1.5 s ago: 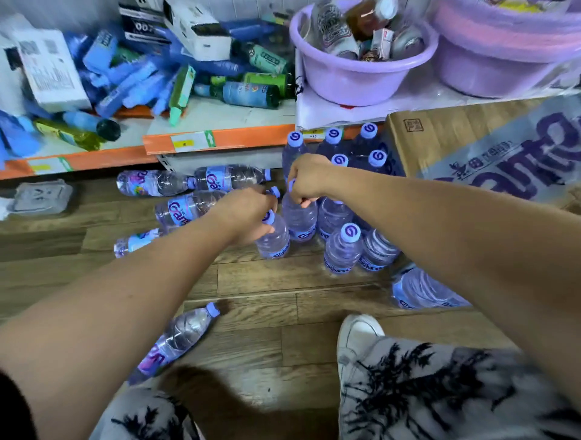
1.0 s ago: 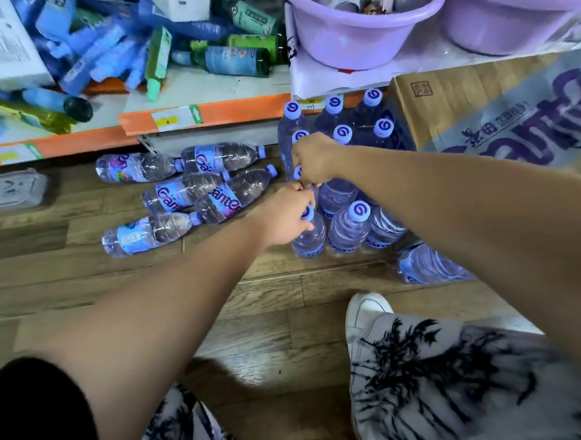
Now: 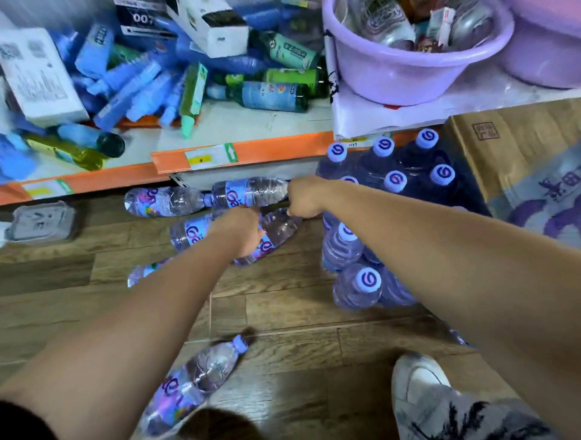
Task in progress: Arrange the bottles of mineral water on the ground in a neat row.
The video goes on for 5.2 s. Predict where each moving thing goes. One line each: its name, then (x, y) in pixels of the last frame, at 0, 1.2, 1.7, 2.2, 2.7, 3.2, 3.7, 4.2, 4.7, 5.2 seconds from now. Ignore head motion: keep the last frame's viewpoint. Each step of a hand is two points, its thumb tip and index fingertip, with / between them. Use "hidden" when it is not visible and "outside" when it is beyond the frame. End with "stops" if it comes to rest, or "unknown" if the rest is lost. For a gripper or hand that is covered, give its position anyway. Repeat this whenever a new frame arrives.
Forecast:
clear Ganten water bottle: (250, 192) hidden (249, 194) (266, 216) (295, 217) (308, 214) (303, 215) (298, 200) stops
clear Ganten water bottle: (271, 233) hidden (283, 215) (297, 190) (307, 184) (323, 179) (291, 178) (296, 170) stops
clear Ganten water bottle: (165, 201) (165, 201) (165, 201) (165, 201) (165, 201) (165, 201) (165, 201) (165, 201) (165, 201) (156, 210)
clear Ganten water bottle: (192, 231) (192, 231) (192, 231) (192, 231) (192, 231) (192, 231) (192, 231) (192, 231) (192, 231) (211, 279)

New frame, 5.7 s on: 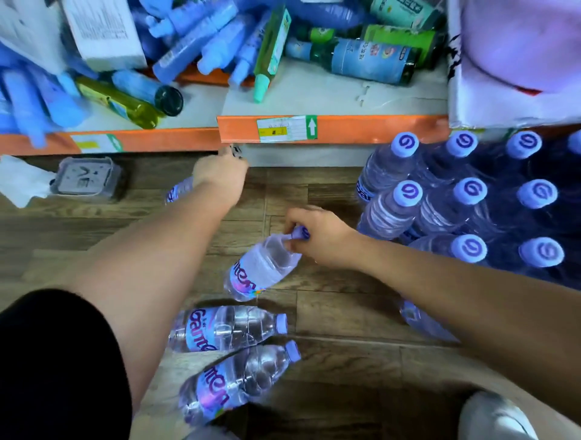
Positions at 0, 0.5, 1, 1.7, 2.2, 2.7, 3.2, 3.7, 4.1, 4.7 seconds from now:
clear Ganten water bottle: (184, 191) (295, 255) (375, 336) (420, 338) (408, 325) (401, 316) (397, 314) (389, 309) stops
clear Ganten water bottle: (263, 266) (407, 365) (472, 361) (462, 310) (436, 282) (419, 270) (407, 268) (389, 257) stops
clear Ganten water bottle: (227, 328) (227, 328) (227, 328) (227, 328) (227, 328) (227, 328) (227, 328) (227, 328) (227, 328) (209, 329)
clear Ganten water bottle: (236, 381) (236, 381) (236, 381) (236, 381) (236, 381) (236, 381) (236, 381) (236, 381) (236, 381) (264, 370)
left hand: (235, 172)/(236, 158) (296, 221)/(292, 212) (377, 303)/(354, 292) (443, 312)/(419, 307) (439, 292)/(409, 285) (435, 304)/(399, 276) (438, 328)/(408, 281) (383, 324)/(366, 269) (296, 317)/(284, 280) (287, 333)/(279, 310)
right hand: (285, 242)/(285, 236) (376, 262)/(360, 254) (410, 267)/(390, 246) (425, 257)/(392, 246) (430, 246)/(386, 237) (421, 253)/(381, 244) (423, 251)/(392, 248) (394, 255)/(373, 224) (328, 312)/(332, 294) (291, 359)/(292, 346)

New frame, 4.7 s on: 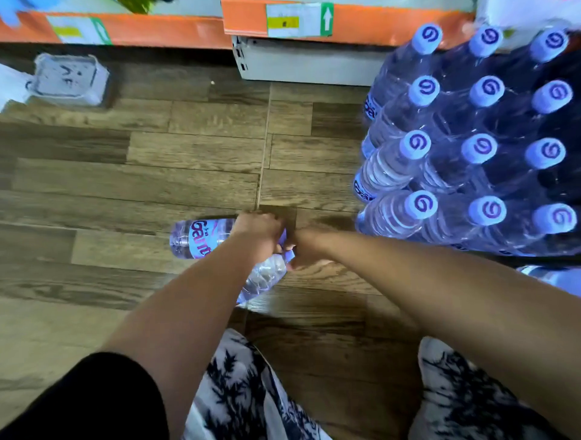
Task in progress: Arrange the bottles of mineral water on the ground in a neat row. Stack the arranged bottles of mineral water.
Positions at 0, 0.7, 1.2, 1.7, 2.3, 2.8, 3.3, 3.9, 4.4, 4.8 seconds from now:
clear Ganten water bottle: (211, 238) (238, 235) (206, 225) (319, 121) (365, 114) (368, 114) stops
clear Ganten water bottle: (263, 276) (245, 298) (255, 224) (355, 103) (365, 67) (368, 61) (364, 54) stops
clear Ganten water bottle: (522, 227) (522, 227) (522, 227) (522, 227) (522, 227) (522, 227) (522, 227) (522, 227) (534, 259) (570, 287)
left hand: (286, 244)/(278, 225) (266, 221)/(255, 199) (243, 186)/(234, 171) (326, 112)/(312, 85) (374, 92)/(361, 65) (373, 104)/(370, 59) (437, 123)/(435, 35) outside (539, 248)/(538, 213) (578, 253)/(567, 221)
right hand: (289, 266)/(290, 258) (289, 293)/(298, 287) (271, 189)/(261, 178) (347, 84)/(338, 77) (367, 33)/(353, 23) (386, 42)/(362, 16) (556, 118)/(540, 48) outside outside outside

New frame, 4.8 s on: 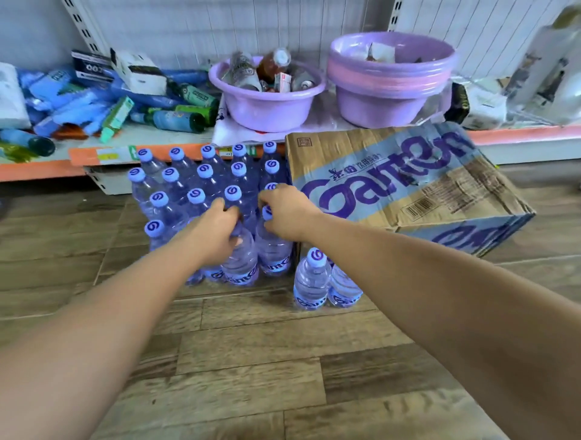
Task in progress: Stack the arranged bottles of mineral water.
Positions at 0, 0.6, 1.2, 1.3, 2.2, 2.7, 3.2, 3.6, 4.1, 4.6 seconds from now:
clear Ganten water bottle: (213, 270) (213, 270) (213, 270) (213, 270) (213, 270) (213, 270) (213, 270) (213, 270) (211, 261) (236, 231)
clear Ganten water bottle: (163, 238) (163, 238) (163, 238) (163, 238) (163, 238) (163, 238) (163, 238) (163, 238) (176, 265) (191, 237)
clear Ganten water bottle: (240, 257) (304, 178) (454, 232) (433, 245) (391, 280) stops
clear Ganten water bottle: (273, 245) (376, 148) (526, 215) (505, 235) (432, 272) (431, 278) (444, 262) stops
left hand: (240, 236)/(232, 220) (317, 114)/(307, 109) (475, 190)/(486, 184) (461, 215)/(454, 211) (406, 254)/(394, 232) (400, 255)/(396, 240) (207, 221)/(192, 182) (138, 242)/(150, 207) (152, 252)/(155, 237) (170, 196)/(161, 174)
right hand: (269, 215)/(264, 207) (373, 68)/(360, 53) (531, 168)/(512, 146) (513, 195)/(495, 178) (443, 255)/(426, 240) (434, 250)/(418, 224) (274, 232)/(263, 202) (189, 245)/(177, 209) (208, 243)/(193, 234) (220, 187)/(211, 173)

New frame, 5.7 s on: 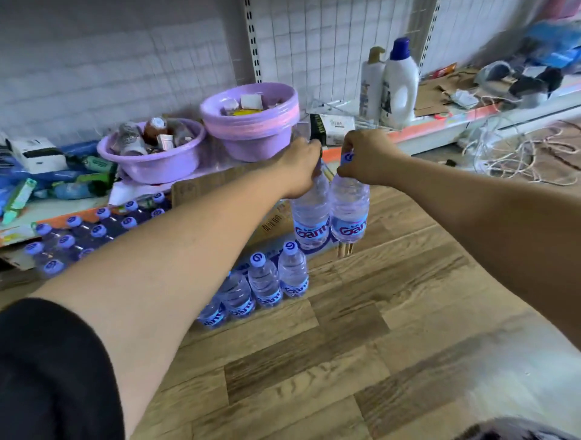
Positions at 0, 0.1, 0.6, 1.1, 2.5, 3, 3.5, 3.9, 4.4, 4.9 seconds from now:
clear Ganten water bottle: (349, 204) (354, 212) (346, 246) (347, 255) hidden (365, 229) stops
clear Ganten water bottle: (310, 210) (317, 215) (319, 260) (322, 265) hidden (336, 235) stops
clear Ganten water bottle: hidden hidden hidden hidden (145, 273) (121, 342) (173, 360) (199, 337) (210, 333) (212, 332)
clear Ganten water bottle: hidden hidden hidden hidden (169, 262) (152, 328) (209, 344) (236, 325) (244, 321) (244, 321)
left hand: (312, 166)/(308, 154) (321, 178)/(317, 166) (319, 235)/(316, 222) (329, 245)/(320, 230) (126, 263)/(124, 253) (107, 317)/(106, 311) (165, 350)/(157, 344) (192, 319)/(182, 321) (209, 317)/(198, 305) (212, 323)/(202, 305)
right hand: (339, 168)/(345, 154) (348, 177)/(354, 166) (341, 226)/(343, 212) (344, 232)/(347, 218) (155, 249)/(153, 237) (128, 318)/(125, 304) (182, 335)/(180, 319) (218, 317)/(215, 301) (227, 309)/(223, 296) (229, 311)/(224, 301)

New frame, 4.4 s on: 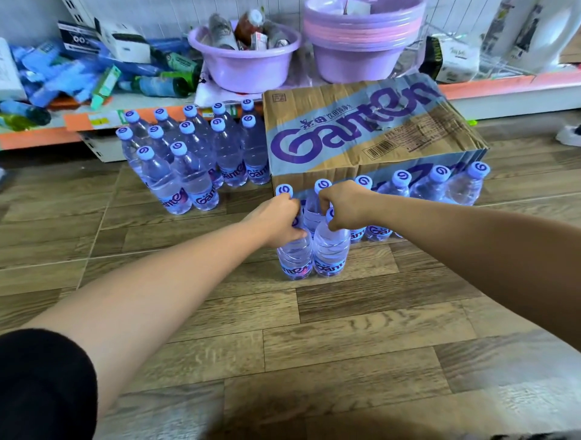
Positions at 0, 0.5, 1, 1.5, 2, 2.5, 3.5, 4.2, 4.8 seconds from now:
clear Ganten water bottle: (193, 177) (193, 177) (193, 177) (193, 177) (193, 177) (202, 186) (244, 127) (414, 152) (403, 192)
clear Ganten water bottle: (164, 181) (164, 181) (164, 181) (164, 181) (164, 181) (173, 187) (188, 132) (366, 151) (371, 177)
left hand: (306, 231)/(292, 217) (309, 238)/(296, 219) (297, 236)/(291, 221) (297, 240)/(292, 214) (155, 198)/(160, 174) (152, 171)/(156, 148) (170, 77)/(163, 61) (406, 92)/(384, 80) (425, 122)/(407, 105)
right hand: (328, 226)/(325, 213) (330, 228)/(326, 217) (323, 230)/(322, 216) (302, 221)/(311, 207) (204, 174)/(206, 153) (179, 163)/(175, 147) (206, 54)/(218, 51) (428, 86)/(429, 84) (423, 134)/(426, 138)

